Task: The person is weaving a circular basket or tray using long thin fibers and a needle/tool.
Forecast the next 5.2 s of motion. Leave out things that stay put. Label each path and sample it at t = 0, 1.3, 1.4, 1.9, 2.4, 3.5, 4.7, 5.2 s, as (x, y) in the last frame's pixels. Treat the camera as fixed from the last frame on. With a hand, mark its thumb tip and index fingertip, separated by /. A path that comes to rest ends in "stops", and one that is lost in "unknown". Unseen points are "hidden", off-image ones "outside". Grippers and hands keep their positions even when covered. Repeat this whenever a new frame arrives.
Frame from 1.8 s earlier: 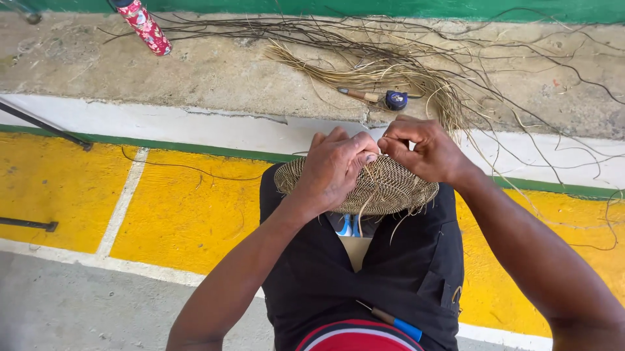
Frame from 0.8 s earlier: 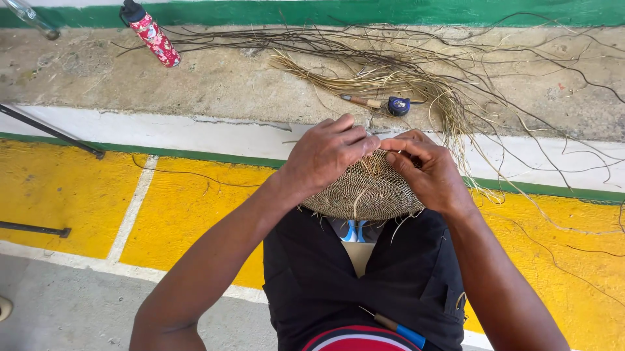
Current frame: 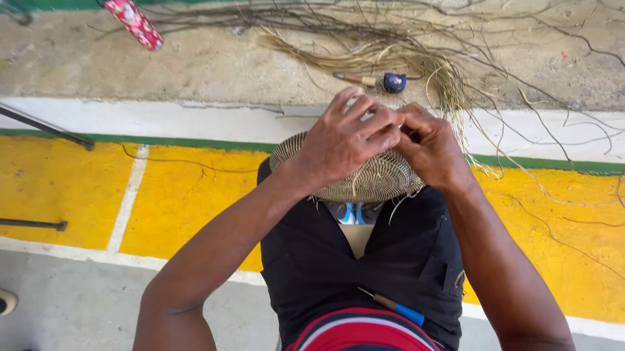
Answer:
round woven fiber tray: (350, 170) (353, 174) (351, 173) (351, 173) (349, 174) (330, 170) (350, 172) (344, 175)
awl with blue and wood handle: (395, 307) (409, 192) (408, 189) (398, 184) hidden hidden (396, 291) (396, 291)
left hand: (382, 138)/(393, 133) (372, 141)/(367, 137) (373, 142)/(369, 138) (369, 156)/(374, 145) (358, 159)/(361, 150) (348, 168)/(353, 151) (367, 141)/(364, 133) (363, 148)/(368, 139)
right hand: (385, 136)/(382, 128) (393, 188)/(400, 162) (390, 184)/(397, 160) (388, 184)/(395, 162) (383, 253)/(375, 225) (378, 82)/(378, 83) (392, 154)/(402, 149) (383, 156)/(390, 150)

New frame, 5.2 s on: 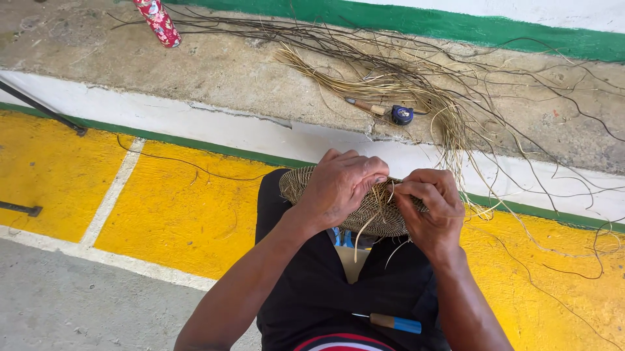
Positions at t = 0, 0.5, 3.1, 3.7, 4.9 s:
long thin pale weaving fiber: (392, 191) (384, 190) (411, 163) (415, 167) (413, 173)
left hand: (379, 180)/(385, 172) (374, 194)/(376, 190) (391, 197)/(392, 186) (389, 195)/(396, 173) (374, 192)/(395, 173)
right hand: (395, 189)/(404, 186) (406, 181)/(403, 179) (571, 153)/(576, 148) (397, 198)/(405, 196) (393, 197)/(398, 190)

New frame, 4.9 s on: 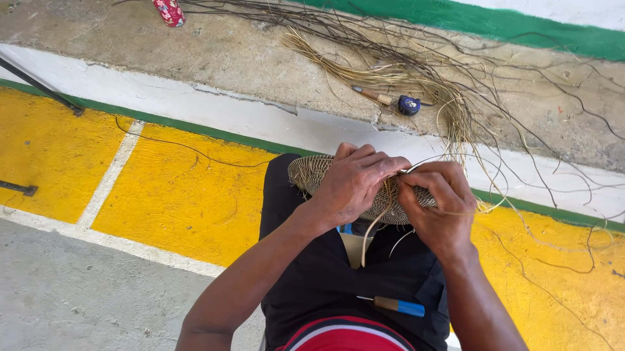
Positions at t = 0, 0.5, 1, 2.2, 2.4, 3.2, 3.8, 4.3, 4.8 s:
round woven fiber tray: (367, 190) (379, 201) (383, 205) (366, 194) (366, 194) (372, 202) (374, 206) (376, 203) (379, 200)
long thin pale weaving fiber: (425, 161) (400, 215) (406, 214) (410, 183) (410, 182) (406, 188) (400, 234) (398, 224) (406, 166)
left hand: (384, 179)/(407, 160) (376, 197)/(408, 175) (389, 197)/(401, 179) (402, 185)/(401, 175) (400, 181)/(399, 173) (377, 202)/(388, 194) (381, 206)/(390, 198) (382, 198)/(398, 178) (378, 198)/(412, 182)
right hand: (403, 185)/(409, 178) (404, 190)/(399, 182) (423, 161)/(411, 154) (407, 192)/(417, 189) (406, 190)/(414, 186) (420, 198)/(415, 179) (397, 196)/(391, 194) (397, 185)/(393, 188) (417, 144)/(406, 154)

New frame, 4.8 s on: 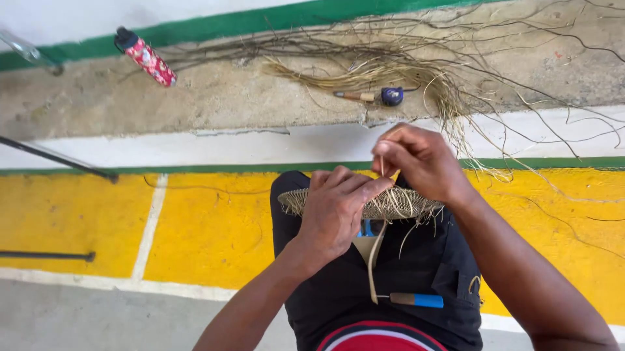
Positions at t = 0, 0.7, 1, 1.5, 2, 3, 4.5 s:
long thin pale weaving fiber: (382, 167) (371, 130) (383, 149) (400, 131) (400, 141) (366, 158) (400, 139)
left hand: (363, 203)/(390, 180) (363, 187)/(380, 168) (362, 179)/(376, 163) (358, 180)/(374, 160) (358, 184)/(374, 163) (367, 206)/(376, 186) (358, 190)/(370, 172)
right hand: (385, 144)/(380, 155) (360, 25)/(354, 30) (531, 143)/(519, 133) (391, 188)/(399, 183) (378, 185)/(383, 179) (389, 160)/(374, 150) (381, 198)/(383, 190)

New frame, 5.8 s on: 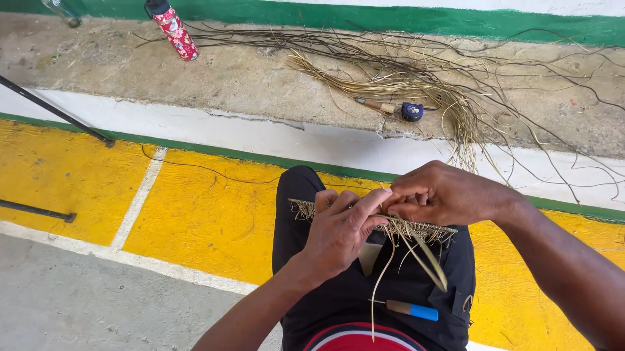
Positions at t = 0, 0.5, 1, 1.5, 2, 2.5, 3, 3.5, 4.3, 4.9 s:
round woven fiber tray: (374, 217) (377, 214) (387, 219) (384, 206) (373, 202) (374, 202) (371, 206) (373, 208) (373, 225) (376, 224)
long thin pale weaving fiber: (415, 253) (390, 174) (393, 166) (416, 173) (445, 175) (442, 155) (454, 181) (434, 164) (440, 273) (429, 279)
left hand: (385, 224)/(385, 190) (384, 214)/(398, 198) (394, 218)/(410, 209) (379, 193)/(386, 185) (380, 184)/(376, 179) (379, 185)/(376, 178) (379, 192)/(381, 185) (376, 201)/(377, 194) (379, 236)/(382, 222) (376, 234)/(383, 223)
right hand: (397, 215)/(383, 207) (416, 124)/(409, 131) (378, 51)/(382, 70) (619, 55)/(581, 52) (407, 202)/(414, 198) (402, 193)/(410, 186) (403, 201)/(409, 194) (405, 209)/(409, 203) (398, 231)/(391, 223) (401, 229)/(394, 225)

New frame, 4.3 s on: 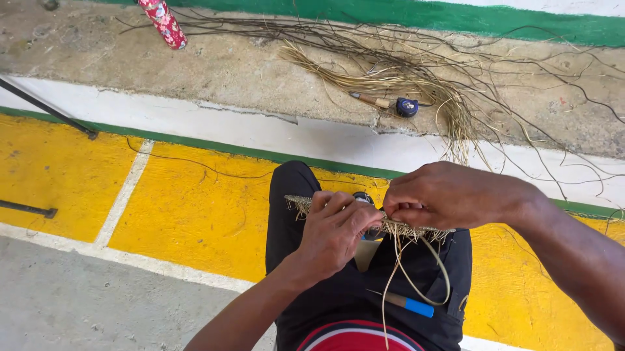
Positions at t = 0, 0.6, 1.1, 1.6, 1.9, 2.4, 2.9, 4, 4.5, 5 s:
round woven fiber tray: (370, 216) (373, 215) (373, 214) (382, 200) (379, 192) (376, 199) (379, 196) (370, 195) (374, 199) (373, 210)
long thin pale weaving fiber: (436, 263) (425, 270) (398, 204) (410, 133) (407, 157) (398, 156) (382, 143) (438, 139) (443, 174) (420, 245)
left hand: (375, 227)/(379, 213) (373, 226)/(380, 215) (378, 220)/(382, 211) (373, 182)/(394, 171) (376, 172)/(392, 160) (376, 183)/(387, 175) (378, 181)/(391, 171) (379, 176)/(399, 157) (379, 184)/(401, 165) (385, 207)/(398, 175)
right hand: (395, 222)/(388, 214) (398, 220)/(391, 216) (410, 175)/(404, 176) (421, 95)/(421, 116) (409, 165)/(404, 150) (416, 170)/(411, 162) (368, 71)/(383, 92) (403, 190)/(413, 179) (410, 184)/(412, 173) (399, 207)/(380, 196)

